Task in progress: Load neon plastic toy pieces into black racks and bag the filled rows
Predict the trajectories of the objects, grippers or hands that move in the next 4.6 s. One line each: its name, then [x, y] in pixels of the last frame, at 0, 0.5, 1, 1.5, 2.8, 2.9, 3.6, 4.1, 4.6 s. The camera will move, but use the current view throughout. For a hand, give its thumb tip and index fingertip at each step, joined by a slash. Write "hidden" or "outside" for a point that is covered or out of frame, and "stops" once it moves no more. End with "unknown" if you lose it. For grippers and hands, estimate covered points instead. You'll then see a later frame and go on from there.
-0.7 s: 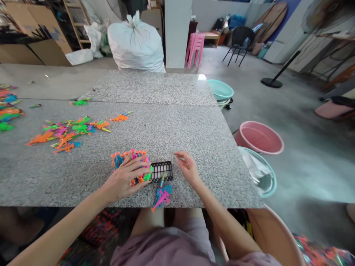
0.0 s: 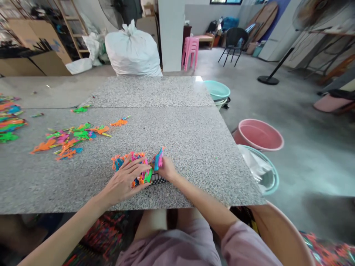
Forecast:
blue and pink plastic toy pieces: [159, 160] [151, 164] hidden hidden hidden hidden hidden hidden hidden
small heap of neon plastic toys: [73, 137] [73, 137] [73, 137] [83, 132] [149, 134] stops
green plastic toy gun: hidden hidden hidden hidden [157, 142] [157, 142] [157, 142] [156, 145] [181, 162]
right hand: [154, 166]/[152, 162] [147, 164]/[146, 166] [173, 144]/[176, 136] [173, 145]/[175, 137] [173, 144]/[176, 137] [173, 144]/[176, 137] [174, 142]/[174, 136] [162, 149]/[160, 150] [182, 158]/[181, 157]

